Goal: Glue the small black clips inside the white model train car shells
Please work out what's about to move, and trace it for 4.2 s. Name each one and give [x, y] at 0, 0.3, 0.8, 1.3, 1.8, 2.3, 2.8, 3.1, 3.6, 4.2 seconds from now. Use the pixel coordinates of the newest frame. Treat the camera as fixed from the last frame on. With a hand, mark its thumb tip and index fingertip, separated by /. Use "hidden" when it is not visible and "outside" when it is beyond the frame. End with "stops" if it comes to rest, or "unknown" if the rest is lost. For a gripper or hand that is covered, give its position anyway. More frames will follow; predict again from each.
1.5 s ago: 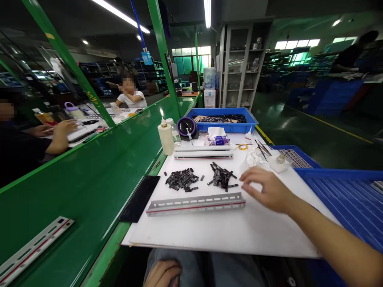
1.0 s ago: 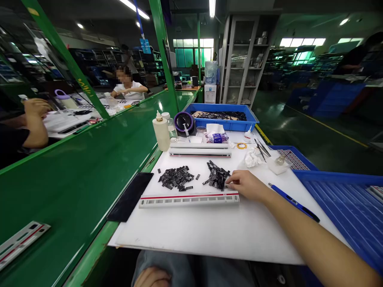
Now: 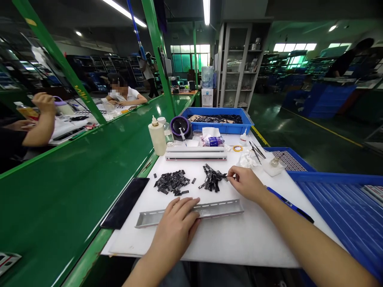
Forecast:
white model train car shell with red stripe: [190, 213] [198, 212] stops
small black clip: [226, 179] [225, 177] [225, 176] [229, 181] [233, 186] [236, 183] hidden hidden hidden hidden
small black clip: hidden hidden [220, 178] [225, 184] [224, 181] [222, 178] [221, 174] [224, 178] [230, 194] [244, 217]
left hand: [197, 217]/[199, 218] [206, 207]/[210, 200] [216, 179]/[219, 179] [222, 186]/[226, 189] [229, 188]/[233, 192] [216, 174]/[211, 165] [220, 170]/[215, 173] [221, 178]/[218, 175] [228, 197]/[231, 198] [242, 223]/[242, 223]
right hand: [230, 177]/[230, 180] [228, 178]/[229, 180] [230, 181]/[227, 176] [232, 180]/[232, 182] [236, 180]/[234, 183] [240, 181]/[239, 185] [229, 182]/[224, 175] [229, 179]/[227, 177] [234, 188]/[232, 188] [245, 209]/[240, 209]

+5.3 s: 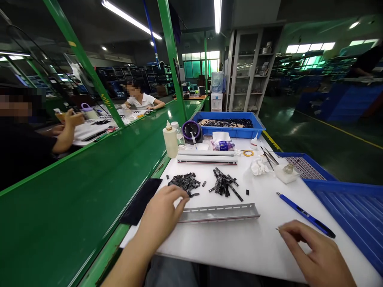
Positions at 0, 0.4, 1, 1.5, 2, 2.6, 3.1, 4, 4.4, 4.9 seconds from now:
white model train car shell with red stripe: [206, 214] [209, 214] [178, 217] [177, 220] [177, 222] [178, 219] [180, 213] stops
small white glue bottle: hidden [263, 164] [263, 164] [263, 164] [252, 170] [255, 175] [262, 185] [247, 197] stops
left hand: [186, 197]/[188, 200] [215, 218]/[217, 200] [189, 221]/[192, 211] [223, 216]/[227, 209] [221, 207]/[225, 204] [221, 206]/[226, 203] [223, 205]/[226, 204] [223, 206]/[226, 202] stops
right hand: [280, 240]/[279, 242] [276, 227]/[274, 232] [234, 214]/[230, 218] [235, 218]/[229, 219] [244, 172]/[251, 158] [258, 172]/[248, 158] [254, 180]/[249, 187] [234, 195]/[233, 198] stops

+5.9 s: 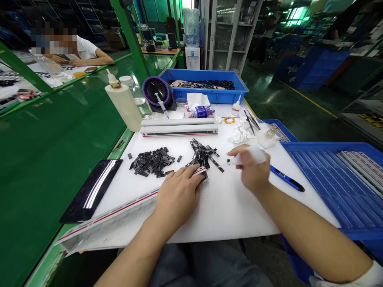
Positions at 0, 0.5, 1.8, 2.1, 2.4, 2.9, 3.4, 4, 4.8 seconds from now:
white model train car shell with red stripe: [138, 208] [141, 205] [141, 200] [136, 205] [136, 207] [137, 206] [138, 204] stops
small white glue bottle: [248, 158] [243, 134] hidden hidden hidden hidden hidden hidden hidden
thin metal applicator needle: hidden hidden [275, 125] [251, 144] [211, 176] [210, 176] [215, 172] [282, 120] hidden
right hand: [241, 150]/[232, 157] [237, 137]/[236, 130] [280, 119]/[280, 123] unknown

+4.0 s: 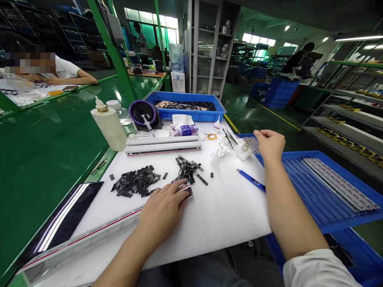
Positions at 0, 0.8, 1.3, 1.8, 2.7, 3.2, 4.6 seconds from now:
white model train car shell with red stripe: [117, 228] [119, 226] [121, 225] [130, 231] [165, 221] [183, 220] [191, 204]
small black clip: [212, 175] [212, 175] [212, 175] [212, 179] [212, 193] [118, 254] hidden
left hand: [184, 197]/[189, 197] [184, 196]/[190, 193] [184, 196]/[190, 194] [194, 207]/[194, 201] outside/[92, 244] [120, 257]/[131, 225] [127, 243]/[140, 234]
right hand: [255, 132]/[255, 135] [213, 178]/[211, 176] [212, 177]/[212, 175] [215, 181]/[211, 179] [212, 192]/[211, 194] [134, 248]/[121, 256] [221, 156]/[222, 150]

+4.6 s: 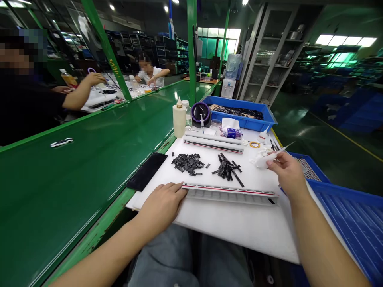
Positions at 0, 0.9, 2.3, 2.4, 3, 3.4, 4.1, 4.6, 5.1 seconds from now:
small white glue bottle: [272, 157] [219, 160] [228, 153] [228, 153] [220, 159] [204, 183] [198, 183] stops
left hand: [180, 198]/[186, 197] [186, 192]/[183, 193] [185, 186]/[184, 186] [185, 187]/[184, 186] [192, 193]/[187, 191] stops
right hand: [266, 161]/[268, 156] [223, 157]/[217, 155] [232, 149]/[225, 147] [231, 150]/[226, 148] [221, 154]/[214, 161] [191, 182]/[191, 185] [187, 180]/[189, 188] stops

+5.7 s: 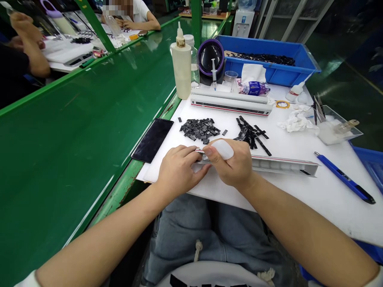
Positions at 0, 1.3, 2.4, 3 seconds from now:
white model train car shell with red stripe: [255, 163] [255, 163] [243, 160] [242, 159]
small white glue bottle: [220, 151] [222, 149] [303, 121] hidden
right hand: [206, 147]/[208, 157] [207, 146]/[209, 157] [289, 131]/[287, 123] [361, 114]/[362, 115]

